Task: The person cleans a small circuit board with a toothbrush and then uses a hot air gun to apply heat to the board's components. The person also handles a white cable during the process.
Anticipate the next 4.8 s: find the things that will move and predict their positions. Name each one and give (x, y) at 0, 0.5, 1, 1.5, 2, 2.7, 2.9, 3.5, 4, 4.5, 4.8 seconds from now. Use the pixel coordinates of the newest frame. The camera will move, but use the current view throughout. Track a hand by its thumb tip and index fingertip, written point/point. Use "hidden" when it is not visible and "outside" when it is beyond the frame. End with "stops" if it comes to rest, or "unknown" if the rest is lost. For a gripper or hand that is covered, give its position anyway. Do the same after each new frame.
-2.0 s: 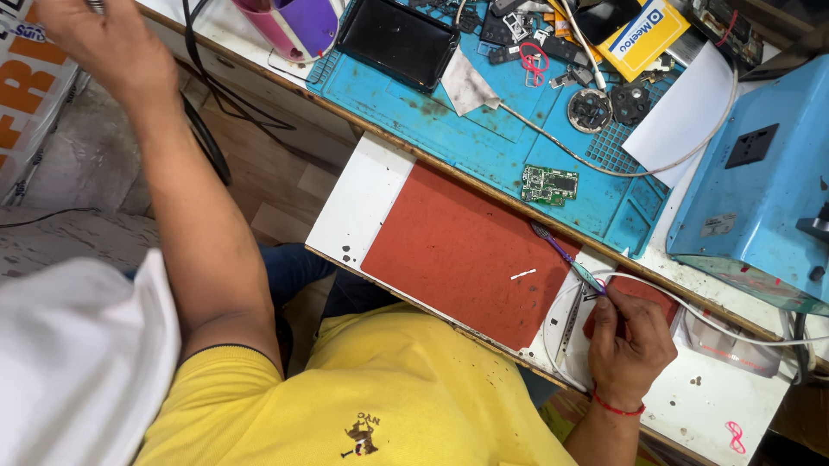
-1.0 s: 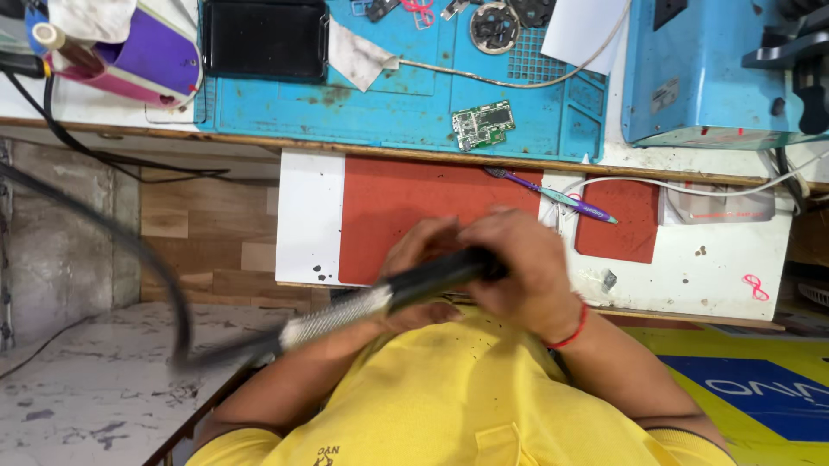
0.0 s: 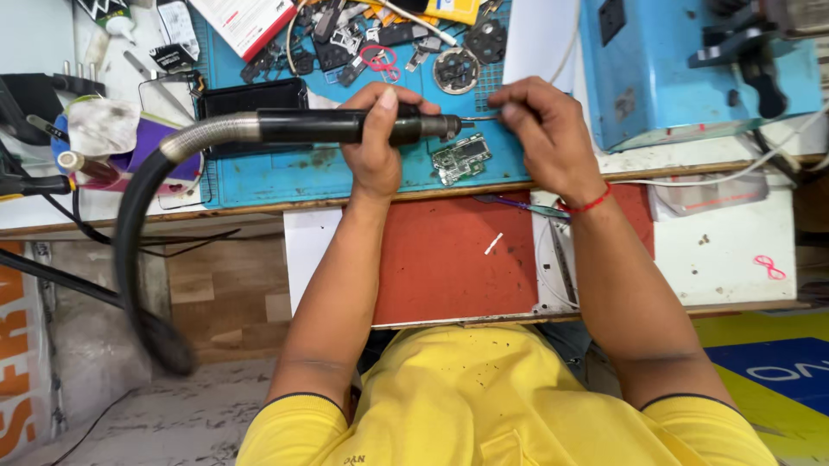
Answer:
black hot air gun with hose: (343, 126) (336, 125) (339, 127) (342, 131) (345, 130) (338, 129) (336, 129) (334, 137) (346, 145) (334, 132) (338, 134)
left hand: (387, 98)/(417, 107) (382, 101)/(407, 107) (393, 108)/(415, 118) (401, 112)/(419, 124) (401, 111)/(417, 123) (402, 106)/(419, 115) (395, 105)/(413, 114) (400, 110)/(416, 117) (406, 114)/(422, 122) (397, 114)/(414, 122) (399, 111)/(414, 118)
right hand: (513, 103)/(492, 99) (499, 154)/(476, 119) (488, 159)/(476, 130) (489, 158)/(472, 129) (485, 159)/(470, 131) (487, 157)/(477, 133) stops

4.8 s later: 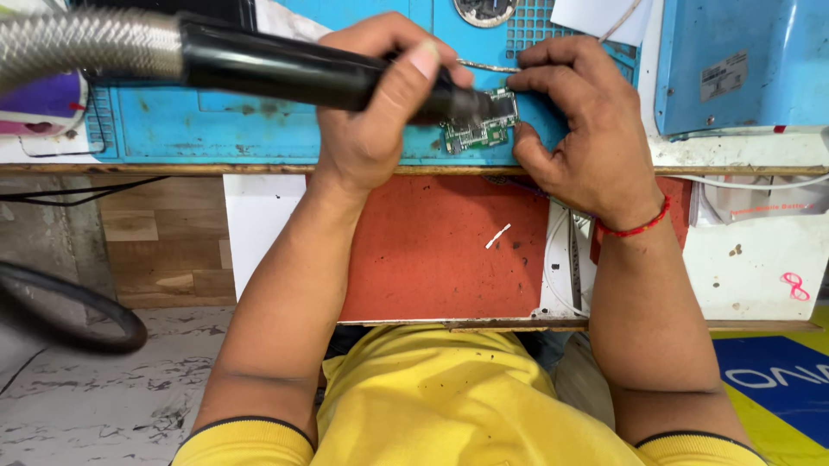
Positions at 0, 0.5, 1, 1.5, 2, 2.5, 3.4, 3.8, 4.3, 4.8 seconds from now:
black hot air gun with hose: (317, 75) (311, 72) (315, 75) (317, 79) (322, 83) (312, 77) (329, 85) (334, 84) (326, 80) (331, 85)
left hand: (422, 47)/(440, 62) (416, 53)/(440, 59) (419, 49)/(443, 50) (421, 56)/(443, 58) (423, 58)/(449, 65) (423, 61)/(448, 78) (439, 53)/(458, 66) (432, 50)/(456, 63) (431, 55)/(456, 61) (440, 61)/(455, 71)

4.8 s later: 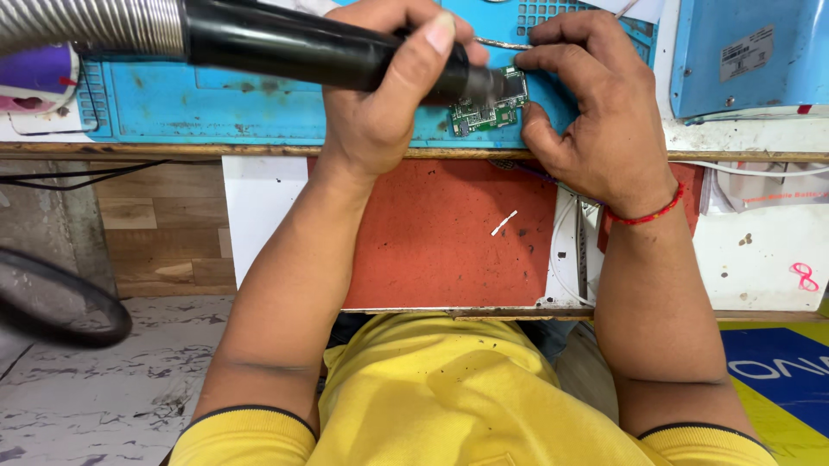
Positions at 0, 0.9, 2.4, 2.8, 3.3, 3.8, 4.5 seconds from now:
small green circuit board: (488, 104) (497, 86) (495, 90) (493, 91) (492, 95) (486, 96) (485, 94)
left hand: (447, 28)/(462, 41) (442, 20)/(463, 29) (436, 10)/(461, 24) (435, 15)/(455, 29) (444, 38)/(461, 50) (428, 35)/(452, 41) (438, 33)/(458, 33)
right hand: (540, 106)/(531, 69) (543, 97)/(540, 45) (542, 98)/(536, 47) (541, 100)/(533, 49) (539, 104)/(533, 54) (537, 103)/(531, 63) (539, 104)/(534, 63)

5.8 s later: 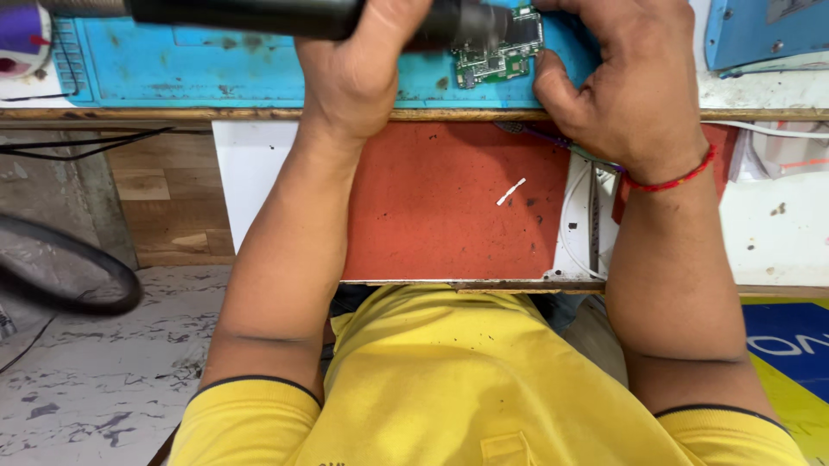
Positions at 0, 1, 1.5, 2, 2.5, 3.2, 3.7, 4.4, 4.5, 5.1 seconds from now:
black hot air gun with hose: (311, 13) (313, 13) (319, 13) (311, 20) (312, 9) (315, 12) (289, 14) (311, 23) (329, 20) (285, 22)
right hand: (558, 64)/(548, 16) (559, 60)/(555, 9) (560, 60)/(554, 9) (560, 58)/(557, 9) (561, 58)/(549, 8) (561, 57)/(556, 5) (556, 60)/(558, 10) (557, 64)/(564, 19) (562, 65)/(564, 19) (576, 68)/(560, 30)

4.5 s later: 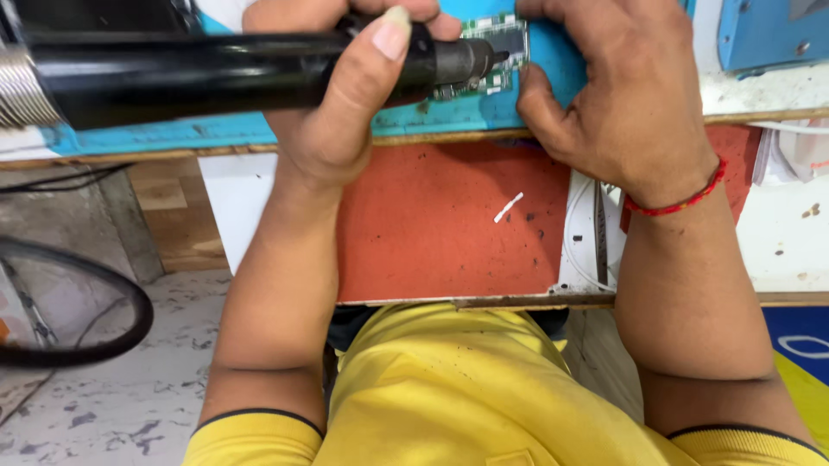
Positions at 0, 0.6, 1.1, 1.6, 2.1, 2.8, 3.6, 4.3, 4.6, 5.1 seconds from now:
black hot air gun with hose: (259, 71) (233, 64) (257, 49) (243, 23) (206, 33) (227, 40) (217, 47) (206, 50) (243, 66) (239, 71)
small green circuit board: (479, 58) (442, 70) (444, 75) (411, 66) (428, 50) (422, 50) (425, 41) (450, 46) (463, 40) (448, 38)
left hand: (367, 21)/(403, 24) (341, 20)/(358, 19) (362, 7)/(376, 14) outside outside outside outside/(385, 4) outside outside (354, 4)/outside
right hand: (542, 79)/(539, 31) (558, 81)/(535, 44) (557, 76)/(538, 35) (507, 51)/outside (519, 49)/outside (523, 38)/outside (522, 33)/outside (522, 47)/outside (529, 52)/outside (519, 39)/outside

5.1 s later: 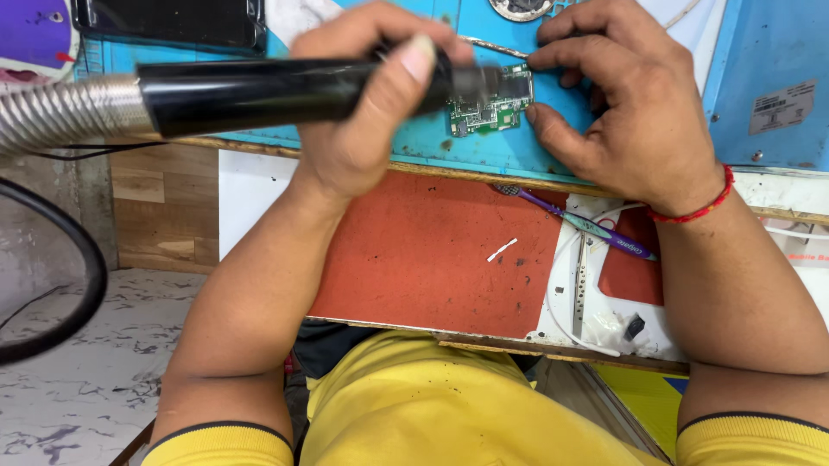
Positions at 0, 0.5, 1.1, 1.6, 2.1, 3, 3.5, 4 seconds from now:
black hot air gun with hose: (304, 92) (289, 67) (280, 77) (311, 84) (298, 73) (287, 71) (311, 83) (286, 84)
small green circuit board: (491, 101) (486, 95) (482, 96) (487, 106) (480, 104) (473, 99) stops
left hand: (421, 60)/(447, 53) (411, 44)/(442, 42) (398, 46)/(433, 44) (427, 45)/(454, 43) (413, 40)/(443, 43) (415, 39)/(443, 47) (422, 49)/(443, 58) (411, 54)/(437, 61)
right hand: (534, 108)/(541, 63) (536, 108)/(538, 65) (558, 103)/(545, 50) (541, 117)/(538, 68) (541, 114)/(537, 69) (543, 109)/(539, 67) stops

